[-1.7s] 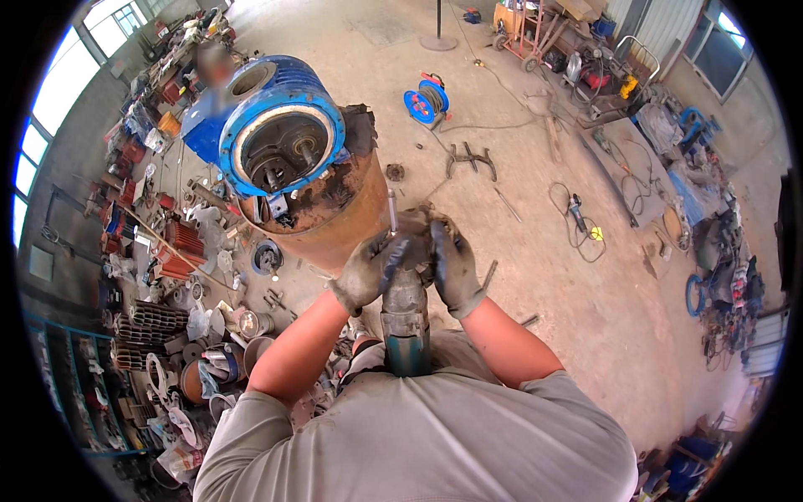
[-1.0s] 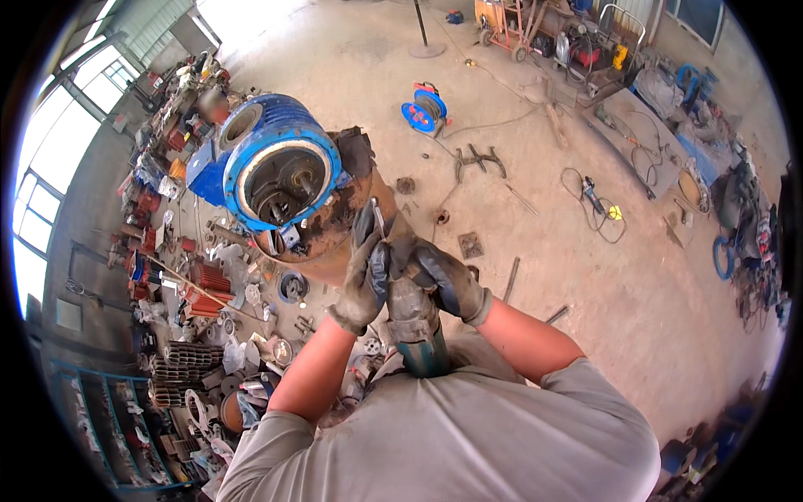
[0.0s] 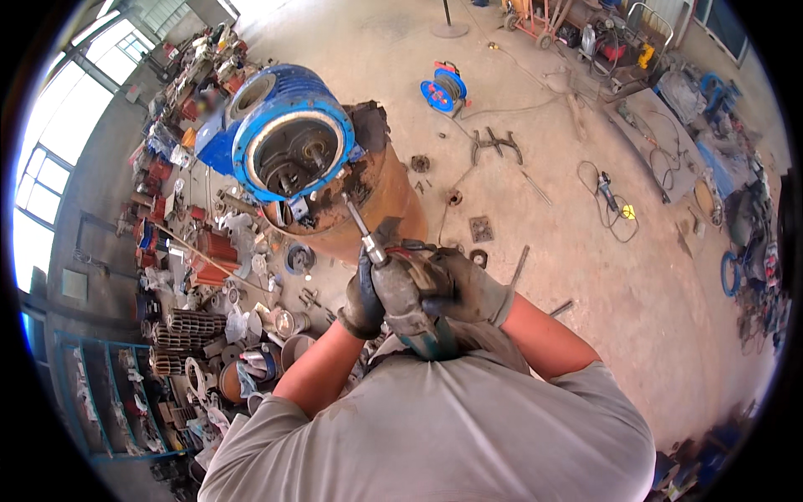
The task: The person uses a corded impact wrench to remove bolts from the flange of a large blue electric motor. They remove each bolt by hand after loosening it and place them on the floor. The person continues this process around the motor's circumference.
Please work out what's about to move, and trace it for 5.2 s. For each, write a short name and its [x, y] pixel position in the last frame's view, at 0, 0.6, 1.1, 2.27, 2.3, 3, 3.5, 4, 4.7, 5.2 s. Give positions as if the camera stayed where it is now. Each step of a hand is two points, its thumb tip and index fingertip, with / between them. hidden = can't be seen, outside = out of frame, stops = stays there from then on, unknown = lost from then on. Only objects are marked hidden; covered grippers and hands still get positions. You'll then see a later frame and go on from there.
teal corded impact wrench: [408, 301] [418, 293] [425, 291] [454, 257] [450, 256] [410, 240] [460, 219] [514, 199] [516, 224] [520, 228]
dirty brown rag: [417, 261] [425, 260] [448, 247] [482, 226] [479, 228] [426, 218] [483, 187] [545, 171] [560, 176] [530, 188]
left hand: [372, 246]/[400, 235] [368, 262]/[404, 245] [377, 238]/[425, 234] [457, 262]/[464, 202] [453, 261]/[462, 201] [404, 250]/[415, 187] [469, 216]/[462, 164] [525, 183]/[524, 151] [514, 145]/[541, 161] [493, 167]/[504, 171]
right hand: [428, 302]/[417, 271] [439, 259]/[423, 240] [457, 265]/[458, 251] [544, 222]/[509, 205] [544, 212]/[504, 197] [410, 236]/[407, 223] [461, 157]/[455, 152] [575, 203]/[581, 190] [534, 233]/[538, 218] [555, 213]/[555, 198]

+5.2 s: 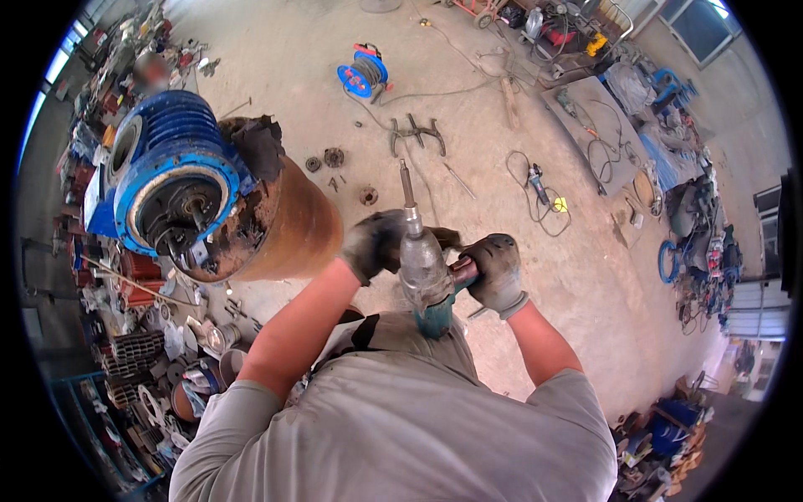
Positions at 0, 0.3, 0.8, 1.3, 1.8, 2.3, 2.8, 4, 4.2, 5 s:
teal corded impact wrench: [428, 279] [467, 278] [497, 270] [486, 261] [466, 257] stops
dirty brown rag: [439, 240] [330, 269] [287, 394] [302, 423] [302, 456] [323, 434] [343, 415] [413, 452] [447, 462] [485, 462]
left hand: [394, 217]/[409, 217] [294, 272]/[300, 269] [287, 385]/[291, 383] [305, 418]/[307, 418] [302, 458]/[303, 461] [316, 442]/[317, 441] [329, 434]/[328, 433] [420, 476]/[417, 477] [442, 475]/[443, 476] [485, 470]/[486, 473]
right hand: [468, 270]/[468, 256] [503, 260]/[499, 258] [513, 266]/[513, 263] [527, 247]/[529, 247] [509, 256]/[511, 258] [490, 277]/[496, 271] [505, 395]/[515, 384] [552, 340]/[554, 344] [556, 330]/[557, 332] [514, 309]/[515, 310]

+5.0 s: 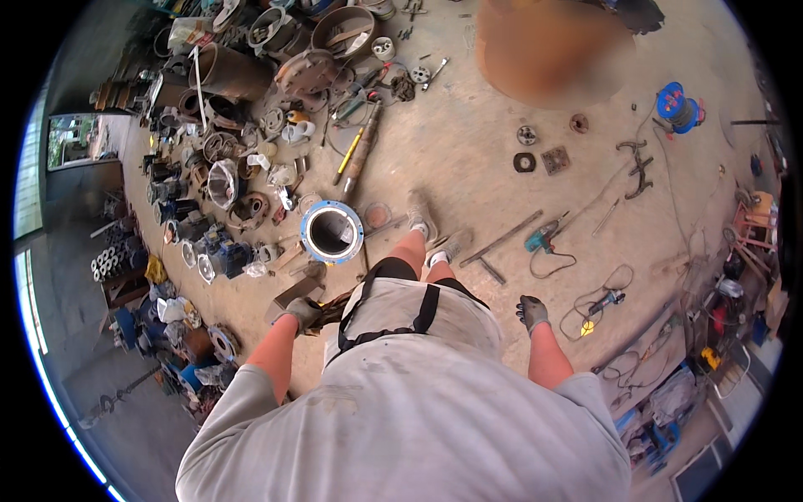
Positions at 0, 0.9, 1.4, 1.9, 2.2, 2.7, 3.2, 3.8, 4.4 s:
dirty brown rag: [333, 310] [484, 24] outside outside outside outside outside outside [583, 21]
left hand: [322, 313]/[317, 314] [444, 16]/[458, 13] outside outside outside outside outside outside outside
right hand: [522, 295]/[518, 297] [458, 37]/[445, 25] outside outside outside outside outside outside [606, 36]/[607, 24]

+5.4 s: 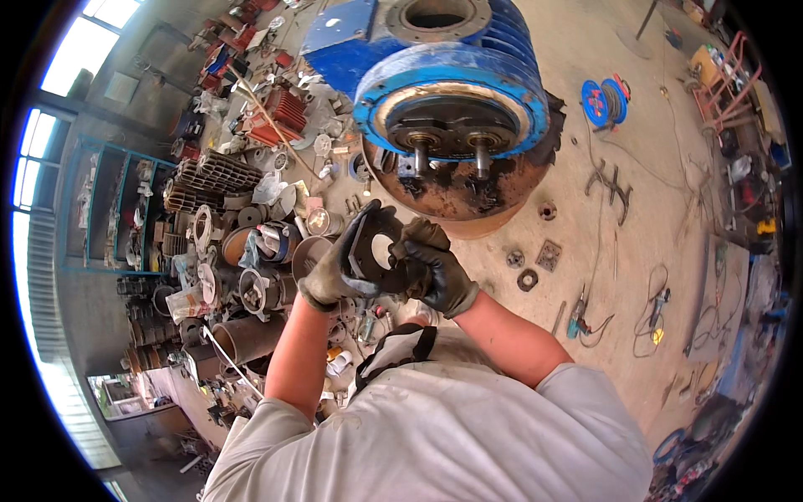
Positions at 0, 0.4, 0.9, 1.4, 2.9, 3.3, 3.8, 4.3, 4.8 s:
dirty brown rag: [423, 245] [410, 228] [366, 182] [317, 152] [346, 213] [351, 242] [441, 268] [460, 344] [449, 328]
dark metal plate with round hole: [378, 248] [368, 209] [307, 199] [277, 201] [302, 223] [312, 217] [354, 277] [388, 303] [399, 261]
left hand: [382, 282]/[376, 212] [350, 221]/[367, 212] [304, 196]/[324, 186] [267, 185]/[285, 176] [284, 215]/[306, 198] [322, 245]/[337, 233] [356, 281]/[367, 280] [392, 295]/[395, 302] [402, 259]/[408, 261]
right hand: [409, 247]/[406, 233] [394, 226]/[389, 218] [350, 179]/[371, 135] [317, 139]/[317, 101] [337, 217]/[337, 206] [335, 250]/[334, 230] [431, 265]/[438, 256] [450, 346]/[462, 335] [442, 334]/[458, 318]

